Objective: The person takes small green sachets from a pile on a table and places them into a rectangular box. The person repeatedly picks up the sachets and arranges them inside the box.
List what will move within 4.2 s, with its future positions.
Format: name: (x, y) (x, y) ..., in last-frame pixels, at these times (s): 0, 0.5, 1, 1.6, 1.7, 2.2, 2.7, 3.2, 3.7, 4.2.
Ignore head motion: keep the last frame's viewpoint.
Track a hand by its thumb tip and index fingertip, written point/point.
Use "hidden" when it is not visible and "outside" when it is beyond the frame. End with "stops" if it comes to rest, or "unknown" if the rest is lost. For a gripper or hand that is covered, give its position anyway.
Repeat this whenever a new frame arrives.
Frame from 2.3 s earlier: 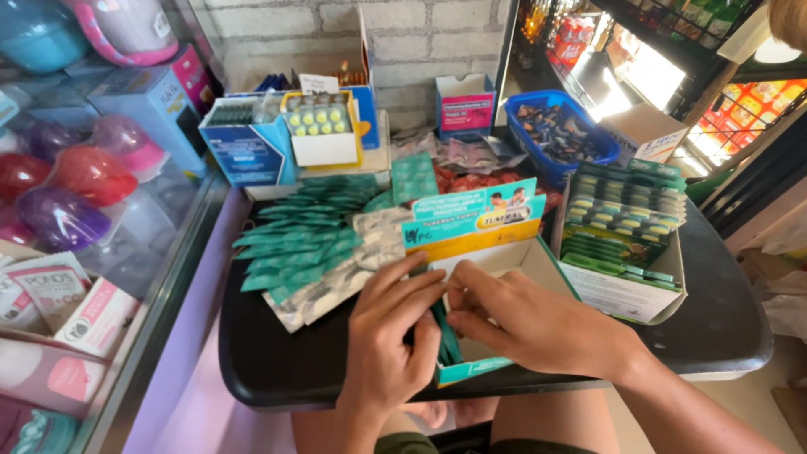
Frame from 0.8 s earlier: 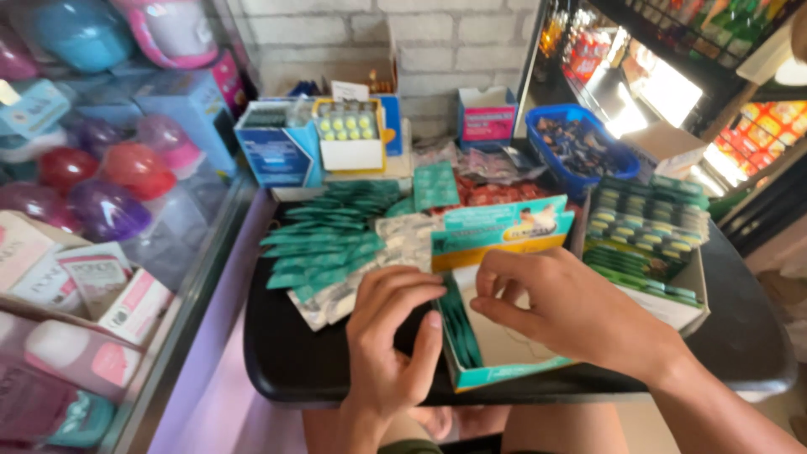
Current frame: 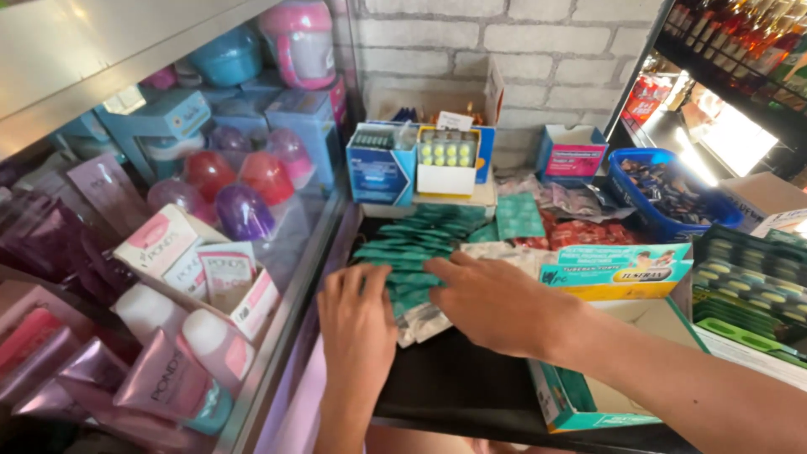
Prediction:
green sachet: (414, 296) (423, 290) (476, 244) (701, 246) (687, 258) (606, 340) (582, 360) stops
left hand: (385, 291)/(387, 268) (395, 278)/(401, 265) (454, 264)/(451, 254) (670, 300)/(683, 303) (690, 322)/(699, 308) (598, 367)/(562, 300) (616, 397)/(564, 301) (610, 394)/(567, 303) (603, 387)/(579, 318) (602, 387)/(584, 316)
right hand: (463, 313)/(452, 300) (476, 303)/(454, 278) (526, 299)/(503, 219) (661, 286)/(664, 300) (678, 286)/(672, 287) (602, 336)/(603, 319) (578, 331)/(570, 336) (595, 364)/(557, 310) (586, 367)/(571, 356) (587, 366)/(574, 365)

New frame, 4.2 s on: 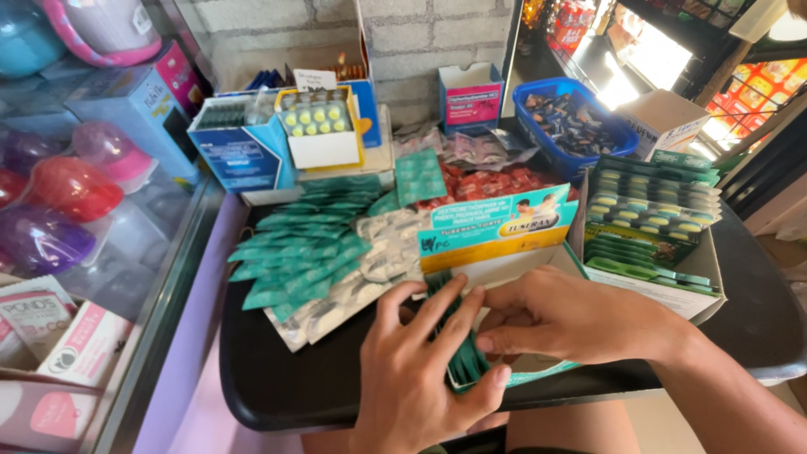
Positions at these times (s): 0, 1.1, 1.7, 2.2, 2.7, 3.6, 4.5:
green sachet: (469, 343) (483, 363) (483, 363) (483, 363) (483, 363) hidden hidden
green sachet: hidden (328, 274) (336, 274) (354, 268) (341, 274) (539, 264) (483, 330)
left hand: (499, 366)/(473, 291) (303, 294)/(286, 268) (305, 315)/(308, 284) (324, 316)/(335, 290) (330, 312)/(334, 293) (475, 339)/(474, 288) (472, 335)/(480, 301)
right hand: (484, 345)/(477, 341) (424, 301)/(421, 275) (374, 312)/(382, 284) (388, 307)/(401, 299) (379, 297)/(375, 285) (572, 309)/(557, 265) (495, 334)/(484, 287)

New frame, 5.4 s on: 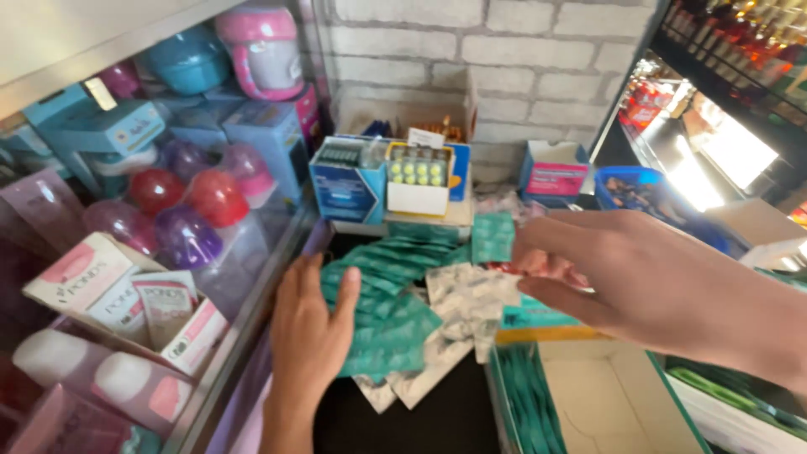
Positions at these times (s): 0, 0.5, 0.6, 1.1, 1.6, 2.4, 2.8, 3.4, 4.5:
green sachet: hidden (406, 228) (406, 228) (408, 224) (419, 222) (563, 220) (669, 331) (638, 370) (570, 406)
left hand: (353, 276)/(315, 252) (374, 264)/(332, 246) (376, 236)/(335, 226) (404, 242)/(382, 227) (390, 231)/(403, 210) (529, 269)/(534, 221) (670, 355)/(668, 343) (617, 339)/(627, 327) (558, 358)/(568, 366)
right hand: (525, 289)/(524, 270) (446, 263)/(413, 223) (442, 256)/(416, 219) (446, 229)/(425, 222) (450, 230)/(454, 235) (551, 358)/(537, 270) (627, 416)/(682, 346) (664, 398)/(682, 395) (593, 441)/(590, 415)

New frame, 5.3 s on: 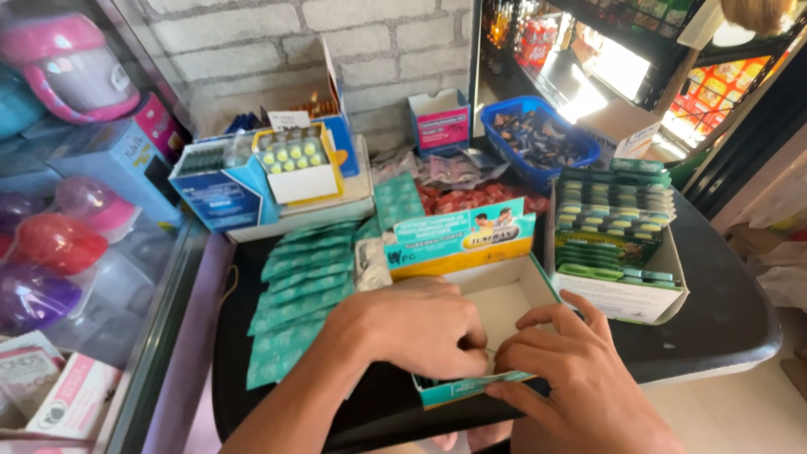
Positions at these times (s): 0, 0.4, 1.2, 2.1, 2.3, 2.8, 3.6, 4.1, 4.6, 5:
teal and yellow Tuseran display box: (477, 303) (477, 303) (477, 303) (477, 303) (477, 303) (477, 303) (477, 303) (477, 303) (493, 312) (485, 308)
green sachet: (464, 373) (462, 372) (459, 371) (448, 339) (448, 339) (448, 339) hidden hidden hidden hidden
green sachet: (280, 356) (280, 356) (280, 356) (280, 356) (289, 358) (305, 347) (363, 331) (526, 242) (499, 242) (496, 254)
left hand: (479, 370)/(458, 368) (486, 362)/(478, 365) (471, 340)/(478, 346) (254, 418)/(245, 355) (259, 417)/(247, 354) (260, 390)/(265, 360) (320, 400)/(316, 383) (551, 327)/(559, 288) (502, 297)/(513, 239) (490, 285)/(499, 240)
right hand: (496, 392)/(504, 369) (499, 392)/(500, 355) (502, 390)/(495, 342) outside/(305, 448) outside/(306, 407) (315, 443)/(330, 373) (439, 386)/(426, 357) (552, 345)/(567, 241) (521, 262)/(521, 224) (509, 272)/(510, 234)

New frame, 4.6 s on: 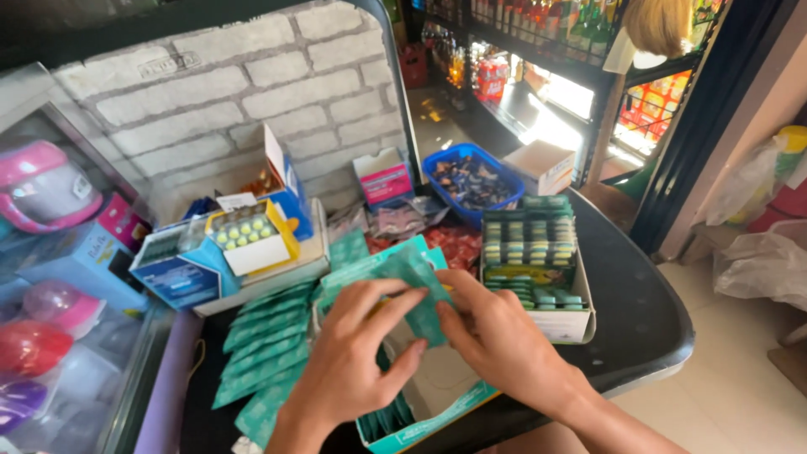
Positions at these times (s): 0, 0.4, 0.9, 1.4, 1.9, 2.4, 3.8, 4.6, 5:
teal and yellow Tuseran display box: (416, 359) (415, 355) (397, 332) (389, 321) (398, 316) stops
green sachet: (422, 293) (425, 304) (397, 278) (397, 289) (391, 334) (375, 354) (371, 330) stops
green sachet with silver back: hidden hidden hidden hidden hidden hidden (268, 282) (233, 214) (382, 204)
left hand: (422, 345)/(421, 292) (414, 334)/(414, 294) (399, 296)/(392, 272) (377, 284)/(375, 278) (376, 301)/(380, 282) (353, 301)/(374, 309) (250, 299)/(261, 284) (236, 237)/(221, 231) (339, 194)/(344, 189)
right hand: (440, 310)/(437, 275) (437, 318)/(434, 283) (412, 294)/(416, 266) (407, 302)/(407, 268) (394, 327)/(396, 290) (386, 346)/(397, 338) (306, 284)/(312, 283) (300, 234)/(283, 216) (441, 247)/(404, 216)

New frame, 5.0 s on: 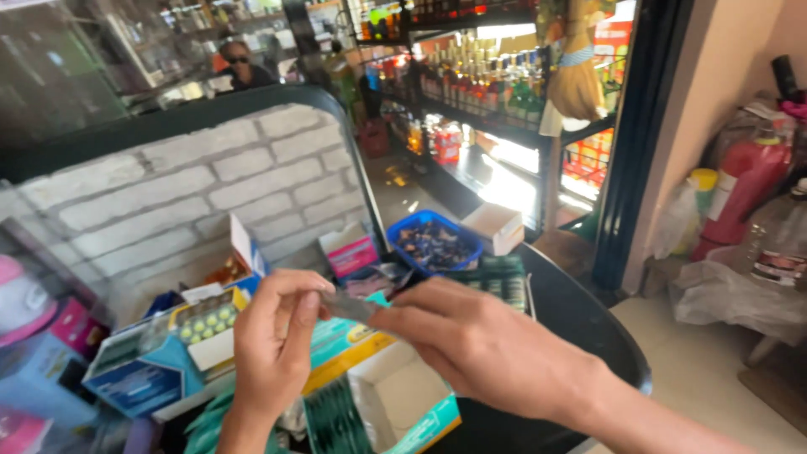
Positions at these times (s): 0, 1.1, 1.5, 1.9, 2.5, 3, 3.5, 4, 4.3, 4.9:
green sachet with silver back: (353, 306) (373, 413) (374, 419) (382, 427) (388, 432) (390, 431) (399, 422) (410, 425) (396, 380) (393, 387)
left hand: (313, 298)/(318, 292) (330, 335)/(336, 324) (195, 332)/(215, 322) (359, 399)/(382, 381) (376, 405)/(387, 390) (375, 411)/(388, 407) (371, 404)/(383, 390) outside/(401, 438) outside/(389, 451) (334, 414)/(342, 413)
right hand: (410, 346)/(373, 322) outside/(396, 448) outside outside/(395, 442) (400, 453)/(402, 441) (390, 421)/(403, 417) (404, 421)/(401, 407) (404, 408)/(398, 401) (424, 395)/(408, 363) (405, 374)/(410, 360)

